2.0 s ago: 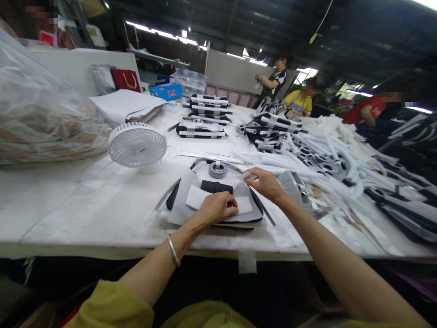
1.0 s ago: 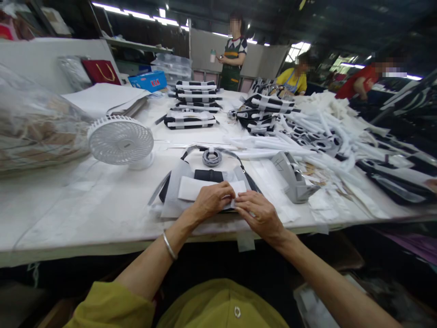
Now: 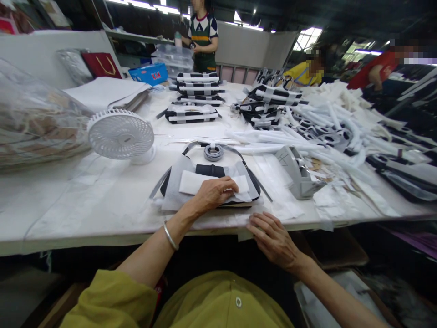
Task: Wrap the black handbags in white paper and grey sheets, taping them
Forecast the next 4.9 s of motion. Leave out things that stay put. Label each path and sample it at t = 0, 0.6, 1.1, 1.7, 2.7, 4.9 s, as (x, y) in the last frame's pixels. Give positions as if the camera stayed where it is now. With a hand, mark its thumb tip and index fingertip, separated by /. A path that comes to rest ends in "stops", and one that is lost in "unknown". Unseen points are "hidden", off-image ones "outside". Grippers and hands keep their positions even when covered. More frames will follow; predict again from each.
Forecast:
translucent white paper strip: (244, 226) (246, 231) (241, 210) (243, 201) (234, 185) (236, 189)
left hand: (229, 191)/(236, 192) (228, 192)/(238, 191) (231, 194)/(236, 196) (238, 215)/(235, 202) (235, 192)/(231, 199) (241, 208)/(234, 198)
right hand: (259, 234)/(247, 225) (254, 227)/(241, 228) (253, 208)/(238, 210) (254, 205)/(240, 202) (235, 185)/(238, 186) unknown

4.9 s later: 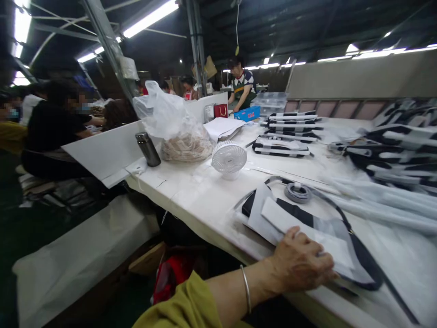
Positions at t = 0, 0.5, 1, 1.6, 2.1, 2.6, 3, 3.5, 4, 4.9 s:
black handbag with grey and white wrapping: (304, 231) (305, 232) (295, 221) (293, 219) (292, 221) (293, 217) (292, 220) (293, 219) (291, 218) (302, 220)
translucent white paper strip: (336, 248) (336, 248) (337, 245) (341, 244) (332, 234) (333, 228) (353, 225) stops
left hand: (341, 282)/(328, 261) (347, 286)/(329, 263) (339, 275)/(335, 260) (337, 270)/(337, 257) (337, 271)/(335, 258) (335, 270)/(336, 260) (330, 264)/(334, 252) (284, 244)/(288, 219) (270, 233)/(280, 221) (251, 204)/(264, 206)

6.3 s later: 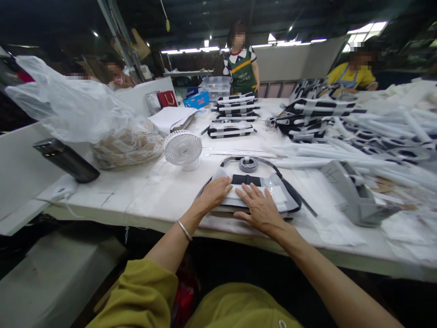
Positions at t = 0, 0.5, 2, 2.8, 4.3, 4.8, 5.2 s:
left hand: (231, 186)/(232, 180) (232, 177)/(231, 176) (224, 204)/(234, 192) (222, 203)/(231, 194) (222, 198)/(224, 200) (229, 205)/(231, 203) (228, 201)/(235, 192)
right hand: (234, 210)/(236, 189) (234, 203)/(236, 188) (236, 203)/(236, 189) (239, 206)/(236, 191) (247, 206)/(237, 192) stops

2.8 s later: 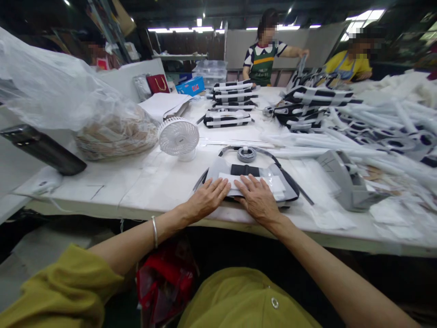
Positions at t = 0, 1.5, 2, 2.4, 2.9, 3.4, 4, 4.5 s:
left hand: (221, 195)/(230, 186) (221, 190)/(224, 192) (228, 196)/(230, 195) (227, 193)/(235, 184) stops
right hand: (238, 197)/(235, 182) (246, 197)/(236, 183) (245, 196)/(235, 187) (244, 197)/(236, 183) (239, 201)/(237, 186) (233, 198)/(237, 188) (236, 190)/(235, 187) (338, 194)/(334, 191)

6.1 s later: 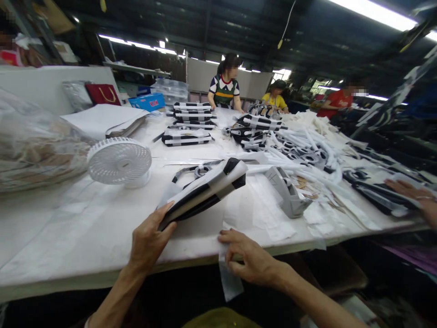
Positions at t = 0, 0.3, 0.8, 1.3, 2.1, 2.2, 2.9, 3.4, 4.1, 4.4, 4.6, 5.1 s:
black handbag with grey and white wrapping: (201, 191) (203, 189) (205, 204) (211, 213) (204, 212) (200, 212) (205, 206) (214, 202) (215, 205) stops
translucent white paper strip: (229, 269) (222, 254) (200, 260) (212, 189) (196, 184) (193, 185) (196, 181) (200, 200) (200, 218) (205, 270) (211, 271) (199, 261)
left hand: (173, 218)/(172, 202) (170, 219)/(171, 202) (171, 230)/(184, 213) (182, 236)/(196, 224) (185, 235)/(195, 222) (184, 235)/(194, 223) (190, 224)/(199, 214) (188, 223)/(197, 212) (193, 223)/(200, 216) (191, 223)/(201, 215) (193, 224)/(202, 215) (195, 227)/(202, 216)
right hand: (233, 260)/(229, 262) (226, 215)/(230, 199) (207, 248)/(200, 238) (211, 190)/(207, 192) (199, 190)/(196, 185) (199, 188)/(197, 187) (199, 188)/(196, 173) (204, 208)/(200, 211) (210, 236)/(202, 236) (220, 260)/(204, 256) (210, 254)/(202, 255) (204, 245)/(193, 250)

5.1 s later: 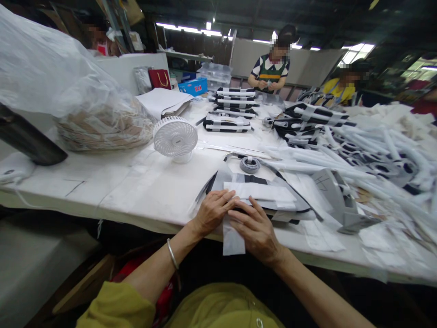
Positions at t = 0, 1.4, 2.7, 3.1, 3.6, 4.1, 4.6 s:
translucent white paper strip: (234, 237) (234, 188) (240, 187) (240, 187) (239, 187) (237, 187) (230, 188)
left hand: (231, 207)/(238, 200) (233, 194)/(232, 201) (241, 207)/(246, 199) stops
right hand: (240, 225)/(230, 226) (240, 191)/(243, 194) unknown

